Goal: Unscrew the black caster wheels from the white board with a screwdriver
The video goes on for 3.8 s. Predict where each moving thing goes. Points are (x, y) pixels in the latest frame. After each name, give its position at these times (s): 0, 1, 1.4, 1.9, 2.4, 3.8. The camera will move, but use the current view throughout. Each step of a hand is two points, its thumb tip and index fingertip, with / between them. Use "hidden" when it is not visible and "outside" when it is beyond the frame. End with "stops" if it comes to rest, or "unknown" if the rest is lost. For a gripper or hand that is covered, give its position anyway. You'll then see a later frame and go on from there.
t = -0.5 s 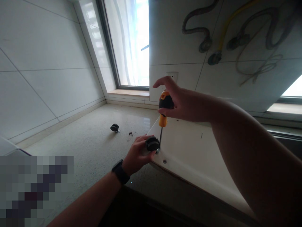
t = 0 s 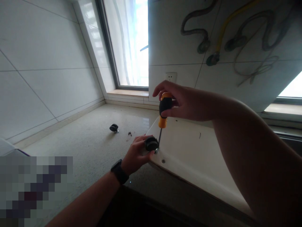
orange and black screwdriver: (163, 116) (164, 113) (162, 114) (162, 114) (164, 114) (181, 105)
right hand: (162, 115)/(156, 100) (162, 112)/(160, 95) (152, 105)/(159, 95) (158, 106)/(157, 98) (159, 109)/(160, 97) (180, 100)/(178, 82)

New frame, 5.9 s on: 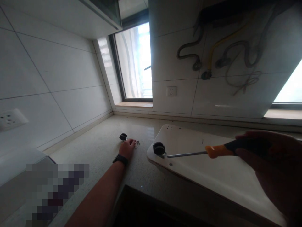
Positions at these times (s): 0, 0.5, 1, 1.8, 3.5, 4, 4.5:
orange and black screwdriver: hidden (243, 192) outside hidden hidden hidden hidden
white board: (205, 161) (210, 162) (233, 175) (233, 204) (287, 225) outside outside
black caster wheel: (159, 149) (159, 149) (159, 149) (173, 194) outside outside outside
left hand: (136, 141)/(136, 142) (151, 142)/(153, 151) (156, 155)/(156, 166) (180, 199)/(176, 178) outside outside/(296, 214) outside/(285, 211)

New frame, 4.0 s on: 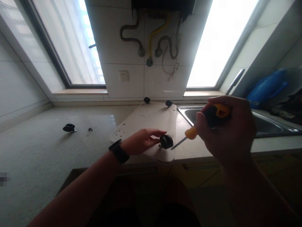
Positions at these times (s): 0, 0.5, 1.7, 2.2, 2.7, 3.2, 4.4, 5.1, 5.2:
orange and black screwdriver: (198, 127) hidden (168, 117) (163, 119) (164, 118) (166, 119) (167, 117) stops
left hand: (161, 142)/(169, 132) (169, 143)/(167, 133) (152, 138)/(161, 134) (161, 135)/(165, 133) (164, 134)/(168, 133) (166, 134)/(167, 132) (168, 134)/(169, 131) (171, 133)/(168, 131) (169, 132)/(169, 129)

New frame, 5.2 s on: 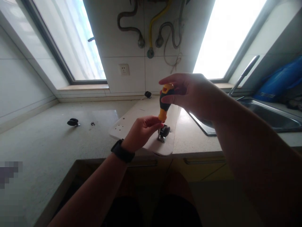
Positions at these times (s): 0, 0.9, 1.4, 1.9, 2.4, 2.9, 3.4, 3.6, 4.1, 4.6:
left hand: (166, 125)/(167, 123) (168, 125)/(164, 125) (166, 125)/(168, 123) (171, 126)/(161, 126) (165, 125)/(168, 123) (166, 126)/(164, 124) (168, 127)/(167, 123) (166, 127)/(167, 125) (171, 128)/(161, 126) (167, 128)/(165, 126)
right hand: (159, 101)/(158, 86) (158, 99)/(160, 89) (162, 101)/(153, 89) (158, 99)/(160, 89) (166, 101)/(155, 91) (160, 95)/(155, 84) (162, 104)/(152, 89) (158, 99)/(153, 89) (155, 95)/(162, 90) (156, 97)/(153, 89)

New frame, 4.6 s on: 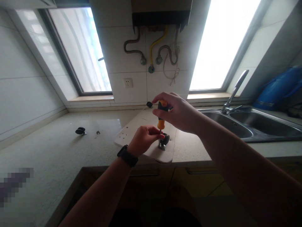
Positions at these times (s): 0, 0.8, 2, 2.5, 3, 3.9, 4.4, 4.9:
black caster wheel: (164, 140) (165, 140) (165, 140) (165, 140) (165, 140) (131, 124) (80, 133) (84, 133)
left hand: (166, 136)/(164, 135) (164, 139)/(158, 131) (94, 135)/(93, 136) (96, 133)/(94, 131) (103, 122)/(106, 121) (130, 125)/(130, 121) (85, 134)/(79, 133) (94, 129)/(90, 127)
right hand: (155, 111)/(153, 103) (158, 108)/(161, 94) unknown

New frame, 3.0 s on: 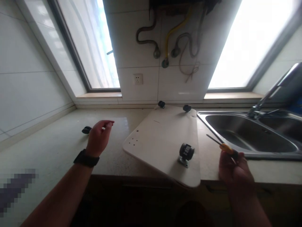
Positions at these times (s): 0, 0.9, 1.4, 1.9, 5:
black caster wheel: (186, 153) (143, 130) (85, 134) (89, 134) (89, 134)
left hand: (110, 125)/(113, 124) (144, 133)/(143, 126) (90, 135)/(84, 133) (100, 131)/(95, 128) (134, 153)/(131, 139)

